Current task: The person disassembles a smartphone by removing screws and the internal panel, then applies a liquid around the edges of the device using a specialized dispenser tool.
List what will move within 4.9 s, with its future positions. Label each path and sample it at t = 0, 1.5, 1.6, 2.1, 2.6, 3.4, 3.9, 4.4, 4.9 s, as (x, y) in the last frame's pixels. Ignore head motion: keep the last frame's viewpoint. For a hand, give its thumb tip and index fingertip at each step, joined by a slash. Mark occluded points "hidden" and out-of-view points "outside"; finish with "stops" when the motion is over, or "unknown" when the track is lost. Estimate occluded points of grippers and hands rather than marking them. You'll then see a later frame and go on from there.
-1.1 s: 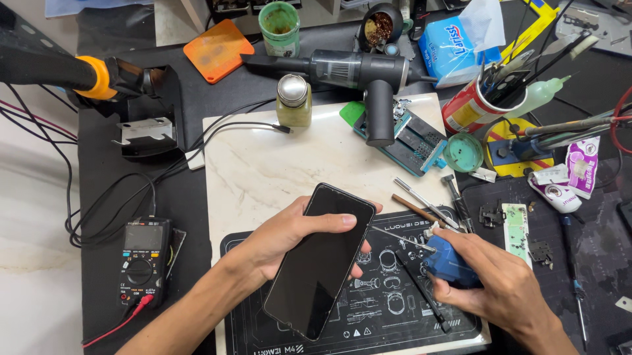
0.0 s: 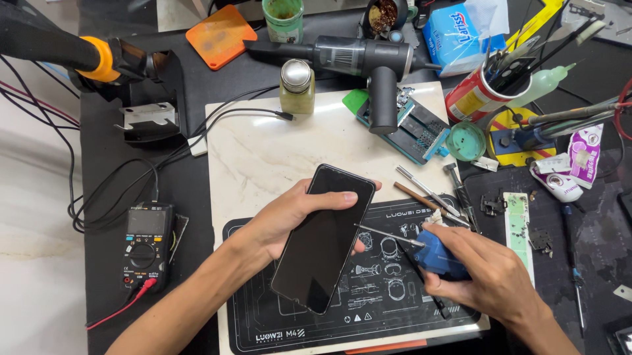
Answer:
blue handheld tool with metal shaft: (440, 256) (448, 251) (446, 254) (439, 259) (437, 262) (434, 268) (433, 268) (430, 273) (429, 276)
left hand: (355, 198)/(378, 188) (358, 204)/(378, 192) (357, 202)/(377, 191) (355, 197)/(375, 188) (354, 196)/(375, 185) (352, 191)/(373, 181) (351, 191)/(373, 181) stops
right hand: (426, 273)/(433, 226) (429, 269)/(440, 221) (429, 270)/(438, 223) (426, 277)/(432, 228) (423, 281)/(428, 232) (419, 286)/(424, 237) (420, 284)/(424, 237) (417, 289)/(419, 242) (416, 291)/(418, 243)

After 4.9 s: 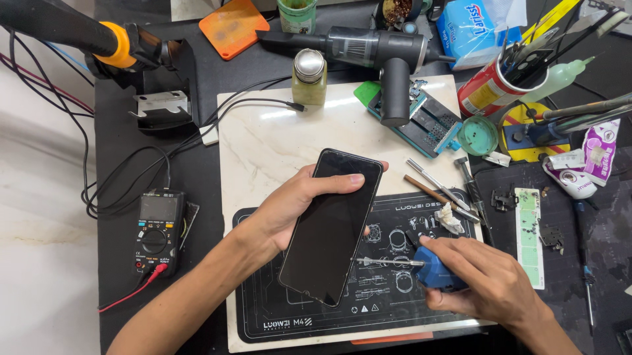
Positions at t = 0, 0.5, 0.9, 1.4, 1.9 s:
left hand: (362, 178)/(384, 169) (360, 176)/(381, 167) (359, 175)/(381, 165) (357, 170)/(379, 161) (352, 162)/(377, 157)

